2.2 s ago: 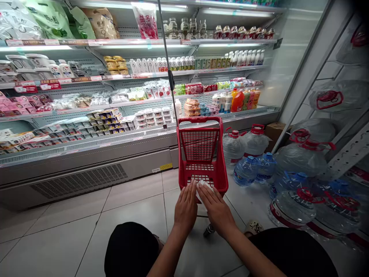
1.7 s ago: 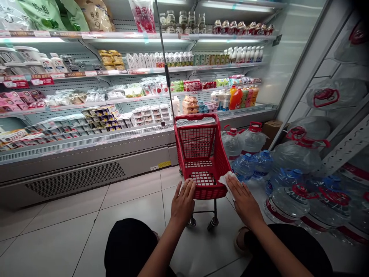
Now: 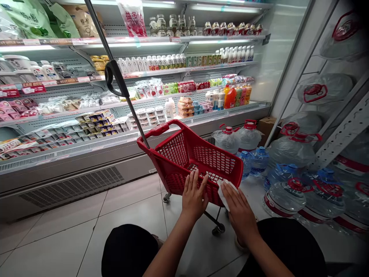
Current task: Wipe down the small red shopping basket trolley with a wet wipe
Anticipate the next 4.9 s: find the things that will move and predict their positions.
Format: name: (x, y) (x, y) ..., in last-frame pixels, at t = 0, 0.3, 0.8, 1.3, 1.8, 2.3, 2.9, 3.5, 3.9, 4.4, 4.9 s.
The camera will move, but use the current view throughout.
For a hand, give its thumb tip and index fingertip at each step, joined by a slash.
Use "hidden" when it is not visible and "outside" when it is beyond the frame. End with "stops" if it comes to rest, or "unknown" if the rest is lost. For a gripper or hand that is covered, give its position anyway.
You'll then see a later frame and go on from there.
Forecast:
small red shopping basket trolley: (193, 163) (193, 163) (196, 164) (201, 166) (200, 169) (202, 168) (204, 167) (205, 165) (203, 168) (202, 167) (200, 165)
white wet wipe: (223, 191) (222, 187) (211, 180) (220, 178) (219, 176) (174, 167) (182, 169) (194, 172) (219, 177) (217, 179) (227, 181)
left hand: (205, 193)/(207, 175) (197, 187)/(202, 172) (201, 189)/(202, 171) (194, 187)/(197, 170) (183, 180)/(186, 164) (190, 183)/(190, 163) (195, 184)/(189, 163) (191, 182)/(190, 162) (189, 183)/(188, 167) (190, 182)/(191, 167) (194, 183)/(195, 166)
right hand: (234, 205)/(222, 185) (234, 202)/(221, 183) (220, 193)/(209, 176) (226, 191)/(218, 174) (229, 191)/(219, 174) (176, 185)/(170, 169) (180, 188)/(173, 172) (194, 185)/(187, 169) (224, 188)/(216, 171) (224, 189)/(215, 172) (233, 190)/(225, 173)

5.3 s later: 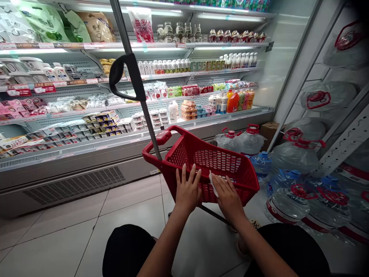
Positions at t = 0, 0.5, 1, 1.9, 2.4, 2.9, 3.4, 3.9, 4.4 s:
small red shopping basket trolley: (203, 167) (200, 166) (197, 165) stops
white wet wipe: (213, 182) (208, 182) (220, 186) (220, 195) (221, 193) (209, 203) (209, 196) (226, 193) (204, 202)
left hand: (200, 186)/(203, 170) (203, 191)/(205, 173) (210, 196)/(212, 177) (204, 193)/(205, 175) (202, 193)/(194, 176) (197, 191)/(190, 176) (196, 196)/(194, 180) (193, 196)/(193, 179) (190, 198)/(191, 182)
right hand: (221, 193)/(211, 175) (214, 191)/(206, 173) (226, 199)/(218, 181) (230, 211)/(219, 192) (236, 209)/(220, 191) (221, 221)/(205, 201) (223, 215)/(207, 196) (239, 206)/(224, 190) (224, 212)/(204, 204)

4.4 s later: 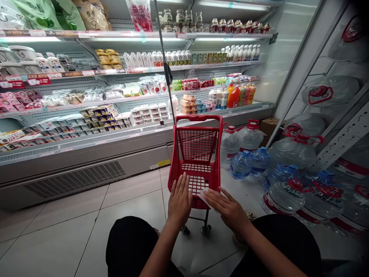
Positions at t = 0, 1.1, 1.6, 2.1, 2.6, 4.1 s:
small red shopping basket trolley: (197, 159) (211, 161) (208, 161) (200, 165) (195, 167) (194, 170)
white wet wipe: (204, 195) (230, 184) (224, 182) (196, 197) (206, 173) (220, 166)
left hand: (190, 192)/(191, 176) (214, 198)/(218, 183) (205, 197)/(210, 184) (175, 188)/(174, 175) (191, 201)/(182, 181) (212, 190)/(207, 172)
right hand: (223, 204)/(203, 196) (248, 200)/(231, 184) (238, 190)/(220, 181) (214, 201)/(197, 196) (219, 183)/(204, 173) (233, 177)/(219, 164)

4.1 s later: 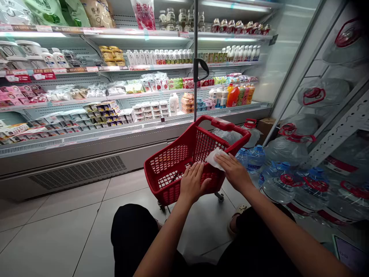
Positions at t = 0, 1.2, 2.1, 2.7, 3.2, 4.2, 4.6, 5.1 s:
white wet wipe: (216, 158) (225, 153) (236, 141) (220, 153) (221, 153) (215, 155) (209, 156) (204, 159)
left hand: (208, 179)/(204, 163) (212, 174)/(212, 161) (215, 174)/(216, 157) (215, 174)/(216, 157) (217, 174)/(217, 157) (215, 177)/(212, 160) (210, 179)/(206, 162) (204, 183)/(200, 165)
right hand: (227, 168)/(215, 156) (240, 163)/(224, 152) (245, 151)/(232, 139) (233, 161)/(219, 150) (234, 161)/(219, 151) (226, 163)/(213, 154) (221, 164)/(209, 154) (214, 167)/(203, 157)

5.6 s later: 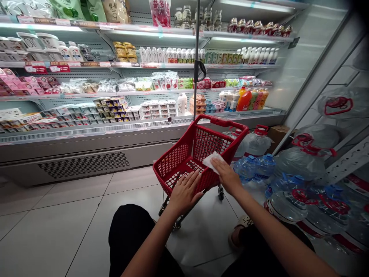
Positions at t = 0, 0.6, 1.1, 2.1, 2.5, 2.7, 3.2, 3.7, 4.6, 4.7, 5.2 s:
small red shopping basket trolley: (197, 158) (197, 157) (196, 156) (200, 154) (203, 155) stops
white wet wipe: (212, 162) (205, 165) (205, 164) (204, 183) (215, 180) (204, 180) (232, 178) (213, 186) (223, 184) (226, 184) (219, 176)
left hand: (202, 193)/(202, 173) (200, 192)/(197, 171) (189, 190)/(190, 171) (199, 185)/(199, 171) (195, 184)/(195, 173) (197, 183)/(198, 172) (204, 189)/(210, 175) (206, 188)/(207, 167) (219, 191)/(223, 173) (212, 187)/(219, 172) (206, 181)/(213, 165)
right hand: (219, 172)/(209, 160) (214, 175)/(203, 164) (216, 173)/(203, 162) (215, 196)/(201, 181) (220, 196)/(214, 181) (208, 195)/(201, 180) (231, 191)/(230, 176) (214, 197)/(209, 182) (226, 194)/(224, 178) (230, 199)/(226, 183) (219, 186)/(220, 171)

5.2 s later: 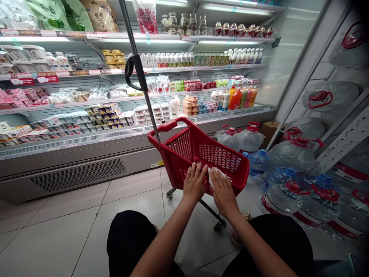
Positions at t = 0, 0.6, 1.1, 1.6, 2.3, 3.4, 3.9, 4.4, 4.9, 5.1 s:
small red shopping basket trolley: (198, 158) (200, 161) (203, 163) (204, 163) (203, 164) (205, 163) stops
white wet wipe: (213, 176) (225, 178) (229, 175) (210, 173) (210, 171) (204, 166) (217, 170) (217, 170) (201, 169) (217, 170)
left hand: (202, 182)/(207, 165) (198, 179)/(205, 164) (193, 178)/(201, 161) (196, 180)/(203, 161) (192, 178)/(200, 161) (192, 176)/(197, 156) (192, 177)/(199, 157) stops
right hand: (214, 185)/(213, 171) (227, 181)/(222, 167) (231, 183)/(228, 168) (218, 183)/(210, 167) (216, 180)/(210, 166) (210, 178)/(203, 163) (222, 179)/(217, 163) (222, 179)/(216, 163) (209, 180)/(201, 164) (222, 179)/(218, 164)

